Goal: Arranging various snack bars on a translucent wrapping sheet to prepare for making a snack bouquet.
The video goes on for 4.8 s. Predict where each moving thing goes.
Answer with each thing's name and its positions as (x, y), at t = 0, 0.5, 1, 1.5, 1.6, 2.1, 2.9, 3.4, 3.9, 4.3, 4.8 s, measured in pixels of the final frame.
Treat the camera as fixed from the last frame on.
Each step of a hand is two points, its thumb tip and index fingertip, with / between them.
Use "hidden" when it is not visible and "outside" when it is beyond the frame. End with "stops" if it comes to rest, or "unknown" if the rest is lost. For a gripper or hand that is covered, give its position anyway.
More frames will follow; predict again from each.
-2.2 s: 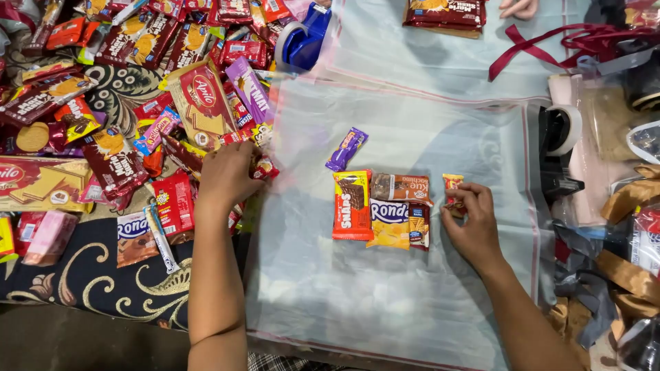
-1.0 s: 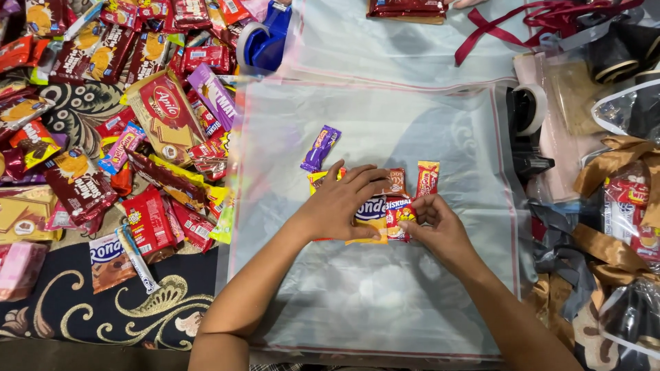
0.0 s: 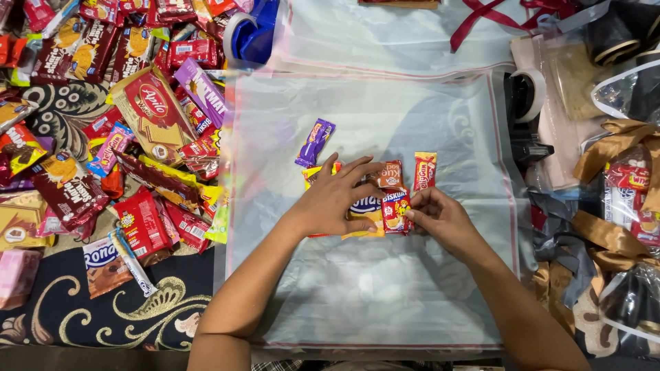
red and yellow JellyGum packet: (424, 172) (424, 172) (424, 172) (424, 180) (423, 182) (430, 182) (420, 192) (412, 198) (413, 199) (410, 203) (409, 204)
orange and yellow Snaps packet: (311, 175) (311, 175) (311, 175) (311, 175) (311, 175) (311, 175) (310, 206) (325, 201) (324, 200) (323, 200) (314, 216)
left hand: (380, 232)/(380, 201) (380, 235)/(390, 191) (376, 212)/(386, 177) (351, 177)/(364, 153) (361, 188)/(370, 166) (305, 151)/(301, 140) (316, 198)/(293, 154) (334, 195)/(314, 166) (321, 166)/(299, 165) (327, 193)/(310, 200) (336, 208)/(328, 190)
right hand: (406, 214)/(410, 204) (403, 215)/(408, 202) (447, 177)/(451, 182) (425, 186)/(435, 181) (427, 186)/(436, 184) (435, 185)/(447, 175) (426, 197)/(436, 185) (416, 205)/(424, 192) (415, 206)/(422, 195) (410, 209)/(419, 199) (416, 213)/(425, 196)

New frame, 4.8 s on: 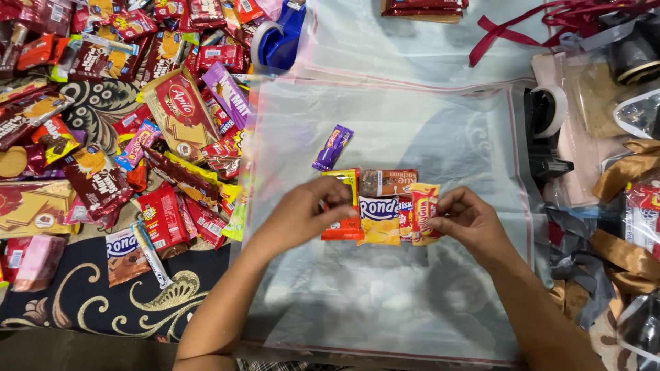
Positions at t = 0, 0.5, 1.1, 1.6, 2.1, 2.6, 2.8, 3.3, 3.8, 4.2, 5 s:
red and yellow JellyGum packet: (424, 213) (251, 167) (227, 158) (210, 152) stops
purple and yellow JellyGum packet: (333, 147) (333, 147) (334, 144) (381, 168) (399, 212) (408, 210) (410, 212) (416, 218) (426, 195) (438, 196) (409, 216)
left hand: (353, 213)/(346, 195) (248, 154)/(241, 138) (254, 132)/(253, 116) (376, 149)/(374, 144) (401, 190)/(408, 172) (410, 222)/(413, 176) (407, 210)/(411, 187) (412, 188)/(416, 189) (405, 215)/(407, 203) (407, 218)/(409, 192) (384, 227)/(395, 185)
right hand: (431, 223)/(441, 206) (370, 160)/(367, 151) (343, 143)/(341, 137) (394, 173)/(378, 176) (404, 217)/(414, 186) (413, 212)/(418, 188) (414, 210)/(419, 189) (420, 196)/(424, 192) (444, 178)/(437, 185) (452, 171)/(445, 185) (409, 197)/(421, 200)

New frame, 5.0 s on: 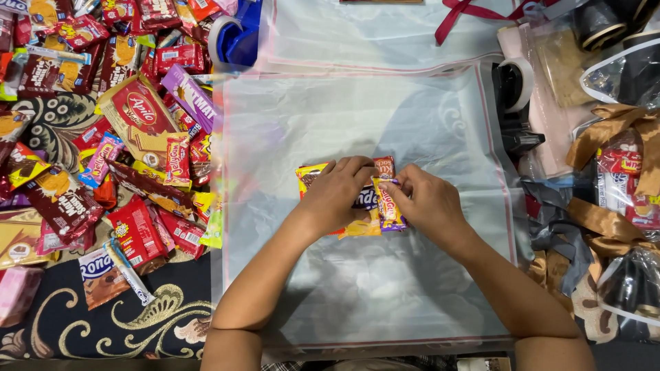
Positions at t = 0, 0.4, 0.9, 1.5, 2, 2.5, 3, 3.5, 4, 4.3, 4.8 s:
orange and yellow Snaps packet: (310, 180) (310, 180) (310, 180) (310, 180) (310, 180) (310, 180) (320, 199) (326, 195) (323, 197) stops
left hand: (365, 218)/(373, 174) (366, 217)/(373, 176) (364, 221)/(367, 170) (366, 218)/(365, 169) (367, 215)/(366, 170) (366, 214)/(367, 169) (333, 207)/(317, 154) (353, 211)/(340, 172) (353, 211)/(341, 166) (343, 199)/(337, 161) (329, 171)/(339, 155)
right hand: (387, 186)/(400, 187) (397, 191)/(400, 184) (393, 191)/(387, 177) (390, 215)/(384, 183) (388, 217)/(385, 184) (391, 218)/(391, 185) (404, 208)/(407, 190) (392, 209)/(396, 192) (391, 211)/(395, 194) (397, 210)/(401, 191) (382, 211)/(390, 190)

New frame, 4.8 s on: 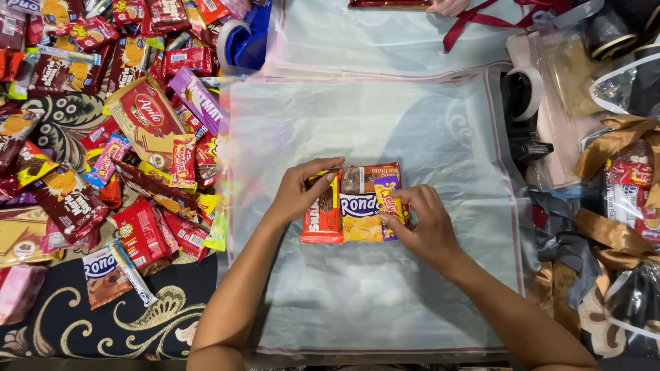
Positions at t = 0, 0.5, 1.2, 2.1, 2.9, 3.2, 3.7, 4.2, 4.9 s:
strip of clear adhesive tape: hidden hidden hidden hidden hidden hidden hidden (562, 197) (557, 223)
left hand: (332, 177)/(344, 161) (311, 164)/(325, 145) (328, 189)/(327, 156) (355, 210)/(356, 180) (335, 196)/(348, 165) (351, 201)/(355, 172) (526, 254)/(539, 252) (528, 182)/(540, 178) (549, 160)/(543, 161)
right hand: (385, 218)/(393, 197) (402, 203)/(413, 190) (391, 204)/(402, 169) (398, 206)/(397, 170) (416, 201)/(410, 170) (501, 157)/(493, 161) (532, 125)/(531, 135) (588, 218)/(581, 225) (569, 285)/(566, 288)

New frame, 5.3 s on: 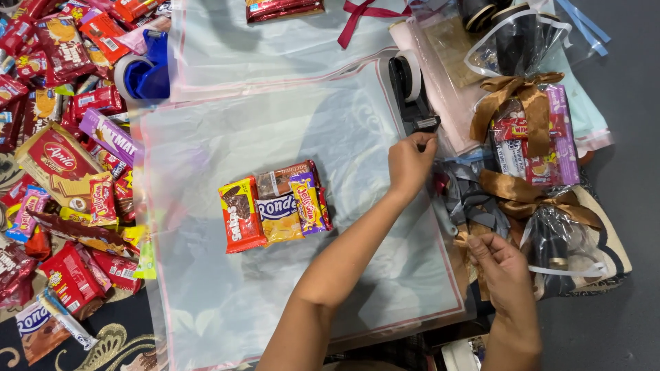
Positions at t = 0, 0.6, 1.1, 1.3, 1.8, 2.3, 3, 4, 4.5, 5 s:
strip of clear adhesive tape: (451, 189) (341, 187) (266, 224) (267, 224) (273, 221) (274, 221) (271, 218) hidden hidden hidden
left hand: (431, 140)/(437, 137) (270, 176)/(275, 159) (175, 267)/(203, 234) (178, 265)/(205, 231) (184, 262)/(210, 231) (192, 259)/(217, 232) (194, 259)/(214, 229) (193, 255)/(218, 229) (203, 254)/(212, 233) (228, 250)/(219, 227)
right hand: (471, 241)/(470, 244) (409, 222)/(405, 209) (332, 209)/(339, 200) (331, 208)/(340, 199) (330, 206)/(335, 200) (323, 212)/(326, 205) (330, 197)/(331, 191) (253, 264)/(227, 247) stops

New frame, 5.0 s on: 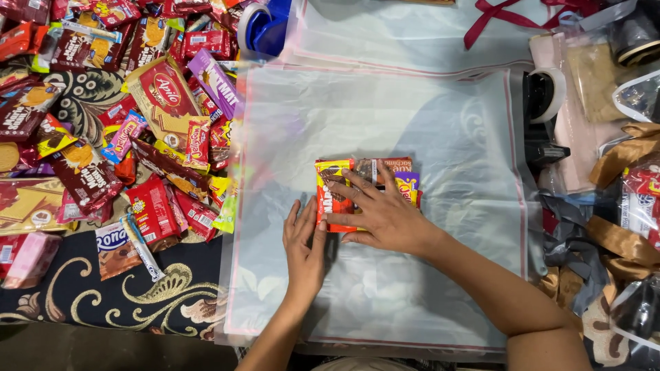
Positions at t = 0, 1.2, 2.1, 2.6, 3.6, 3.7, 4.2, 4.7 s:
left hand: (322, 223)/(315, 197) (340, 221)/(323, 184) (378, 254)/(378, 197) (378, 224)/(388, 202) (381, 232)/(391, 211) (381, 235)/(392, 211) (383, 230)/(392, 208) (388, 245)/(391, 200)
right hand: (343, 242)/(323, 220) (404, 210)/(406, 205) (414, 182)/(411, 168) (390, 178)/(385, 162) (386, 176)/(377, 159) (388, 175)/(377, 158) (386, 173)/(376, 158) (434, 185)/(439, 180)

